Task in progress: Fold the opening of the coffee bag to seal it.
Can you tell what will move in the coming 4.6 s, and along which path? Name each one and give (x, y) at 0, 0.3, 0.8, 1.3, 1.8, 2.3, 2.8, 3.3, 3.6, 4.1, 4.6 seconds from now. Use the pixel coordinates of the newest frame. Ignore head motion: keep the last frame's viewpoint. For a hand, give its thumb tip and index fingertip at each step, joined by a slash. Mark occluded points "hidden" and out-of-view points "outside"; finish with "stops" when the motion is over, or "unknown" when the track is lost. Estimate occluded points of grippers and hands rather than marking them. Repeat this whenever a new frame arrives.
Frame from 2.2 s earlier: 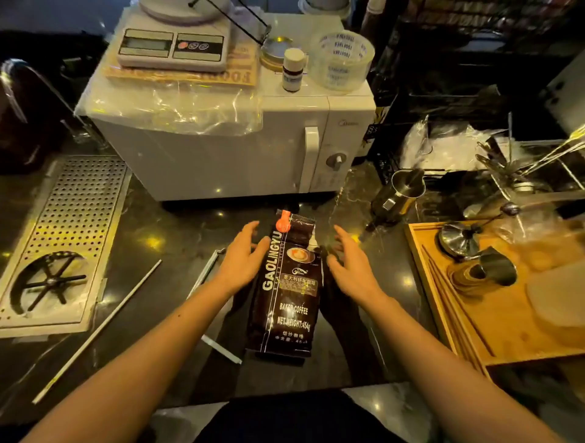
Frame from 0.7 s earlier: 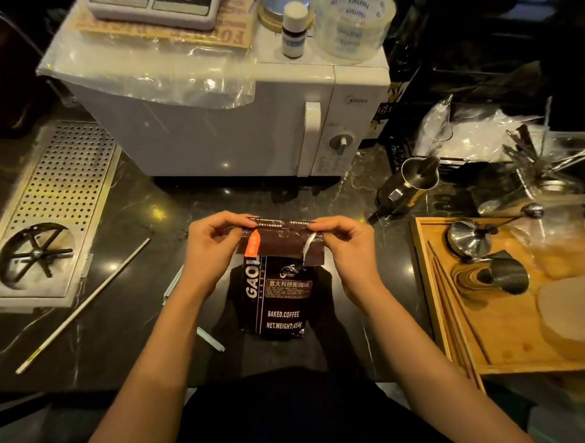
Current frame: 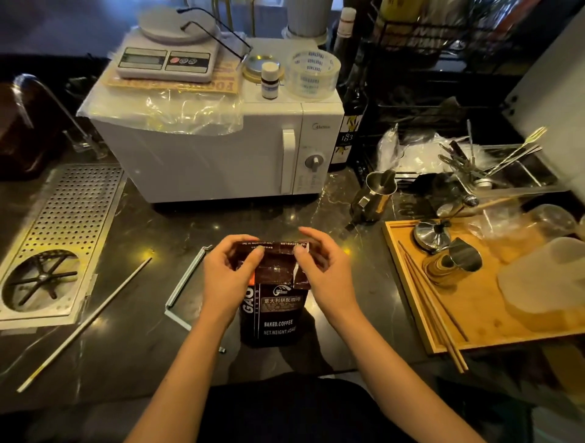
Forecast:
dark brown coffee bag: (276, 292) (282, 297) (290, 290) (284, 283) (284, 281) stops
left hand: (261, 250)/(259, 240) (271, 247)/(267, 244) (280, 240)/(279, 239) (278, 234)/(275, 228) (280, 236)/(279, 233) (275, 236)/(279, 233) (271, 233)/(276, 229) (270, 235)/(276, 231) (267, 235)/(275, 231) (261, 234)/(274, 231) (257, 231)/(275, 232)
right hand: (298, 248)/(294, 235) (294, 245)/(296, 248) (297, 237)/(291, 233) (288, 232)/(296, 214) (292, 232)/(289, 234) (291, 232)/(291, 236) (292, 228)/(300, 228) (294, 229)/(295, 233) (300, 229)/(296, 231) (309, 229)/(295, 234) (310, 227)/(295, 232)

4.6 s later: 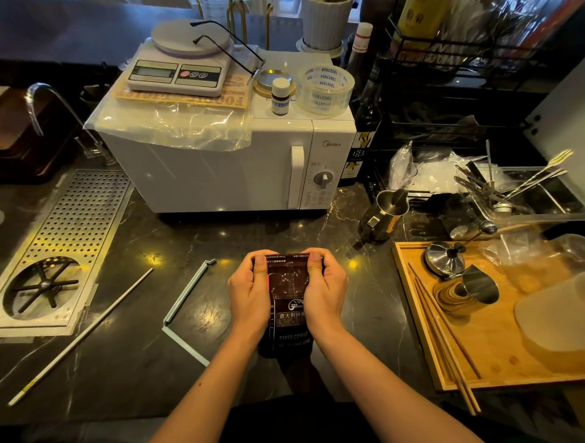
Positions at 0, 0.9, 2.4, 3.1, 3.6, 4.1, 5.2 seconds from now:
left hand: (259, 252)/(278, 254) (281, 268)/(281, 263) (271, 277)/(271, 269) (264, 276)/(272, 267) (270, 283)/(276, 272) (285, 288)/(283, 277) (264, 284)/(261, 273)
right hand: (315, 251)/(299, 255) (306, 262)/(299, 262) (305, 271)/(311, 272) (317, 271)/(311, 268) (312, 272)/(311, 263) (299, 281)/(297, 276) (307, 271)/(308, 270)

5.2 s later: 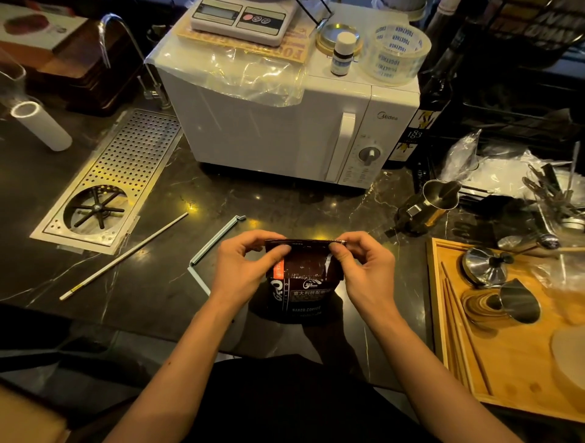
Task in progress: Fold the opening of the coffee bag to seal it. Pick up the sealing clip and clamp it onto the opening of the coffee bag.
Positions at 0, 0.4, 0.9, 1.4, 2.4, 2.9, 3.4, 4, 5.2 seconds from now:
dark brown coffee bag: (303, 281) (287, 282) (163, 269) (96, 288) (214, 257) (288, 242) (290, 242) (288, 245) (286, 249)
light blue sealing clip: (193, 266) (193, 266) (193, 266) (191, 269) (294, 220) (311, 220) (300, 224) (287, 226) (284, 219)
left hand: (286, 247)/(286, 236) (259, 254)/(263, 240) (118, 259)/(112, 247) (55, 281)/(42, 265) (195, 233)/(192, 221) (276, 213)/(279, 203) (277, 214)/(280, 203) (274, 215)/(278, 206) (277, 234)/(255, 197)
right hand: (332, 245)/(333, 242) (305, 240)/(305, 239) (225, 242)/(224, 222) (176, 282)/(187, 252) (308, 218)/(306, 203) (337, 228)/(336, 213) (328, 223)/(327, 211) (314, 223)/(312, 212) (313, 223)/(310, 217)

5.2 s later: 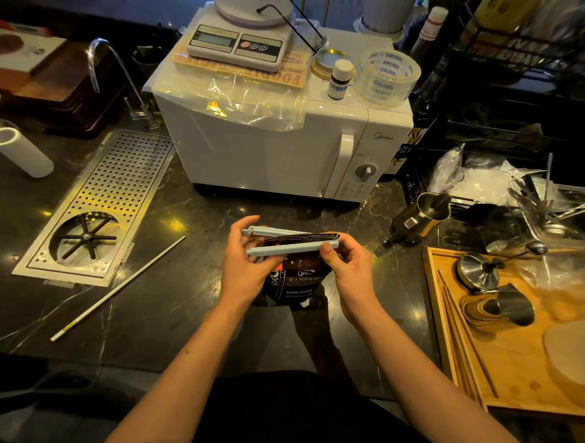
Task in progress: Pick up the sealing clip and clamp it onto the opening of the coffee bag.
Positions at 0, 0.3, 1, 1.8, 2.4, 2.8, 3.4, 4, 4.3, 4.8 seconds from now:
left hand: (285, 257)/(261, 220) (281, 259)/(267, 232) (262, 240)/(259, 228) (261, 238)/(259, 231) (268, 242)/(262, 238) (279, 247)/(274, 237) (279, 250)/(273, 246) (276, 246)/(270, 245) stops
right hand: (321, 244)/(317, 238) (320, 245)/(318, 241) (320, 236)/(318, 232) (319, 234)/(316, 231) (318, 236)/(317, 234) (317, 243)/(319, 235) (279, 249)/(280, 236) (277, 246)/(278, 231) (294, 244)/(292, 228) (312, 246)/(315, 228)

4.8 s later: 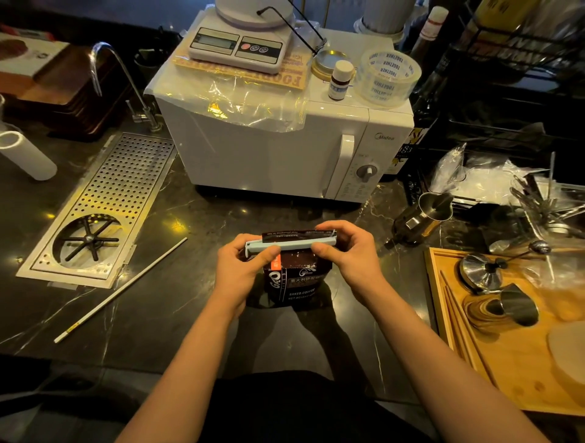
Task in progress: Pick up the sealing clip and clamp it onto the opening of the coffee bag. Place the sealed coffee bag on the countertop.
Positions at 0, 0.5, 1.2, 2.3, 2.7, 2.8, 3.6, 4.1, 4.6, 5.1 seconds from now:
dark brown coffee bag: (296, 269) (295, 266) (297, 264) (295, 265) (295, 266) (297, 268) (296, 268) (297, 266) (295, 265) (296, 254)
light blue sealing clip: (291, 244) (291, 239) (291, 236) (291, 239) (289, 241) (290, 243) (290, 243) (291, 240) (291, 237) (289, 221)
left hand: (279, 248)/(272, 242) (269, 240)/(273, 234) (267, 237)/(272, 230) (286, 229)/(285, 225) (280, 231)/(279, 228) (279, 232)/(277, 230) (267, 229)/(276, 228) (270, 230)/(273, 219) (292, 277)/(265, 244) (283, 279)/(265, 249)
right hand: (313, 247)/(316, 229) (317, 237)/(324, 223) (326, 234)/(325, 223) (309, 224)/(311, 226) (319, 227)/(317, 227) (322, 229)/(319, 229) (328, 227)/(323, 228) (333, 230)/(328, 228) (316, 263)/(324, 244) (307, 277)/(321, 244)

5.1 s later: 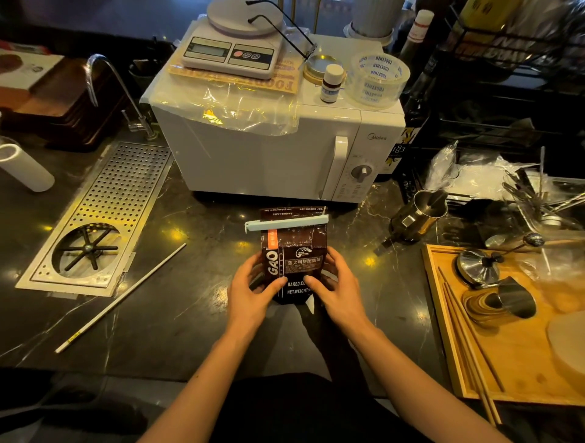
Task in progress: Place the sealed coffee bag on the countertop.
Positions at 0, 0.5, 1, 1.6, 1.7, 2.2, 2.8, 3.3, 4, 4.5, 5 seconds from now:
dark brown coffee bag: (294, 256) (304, 223) (434, 278) hidden hidden hidden hidden hidden hidden hidden hidden
light blue sealing clip: (287, 223) (301, 185) (453, 229) hidden hidden hidden hidden hidden hidden hidden hidden
left hand: (283, 280)/(264, 251) (285, 253)/(267, 212) (394, 313)/(395, 251) unknown
right hand: (307, 278)/(319, 244) (312, 256)/(339, 220) (428, 332)/(507, 313) unknown

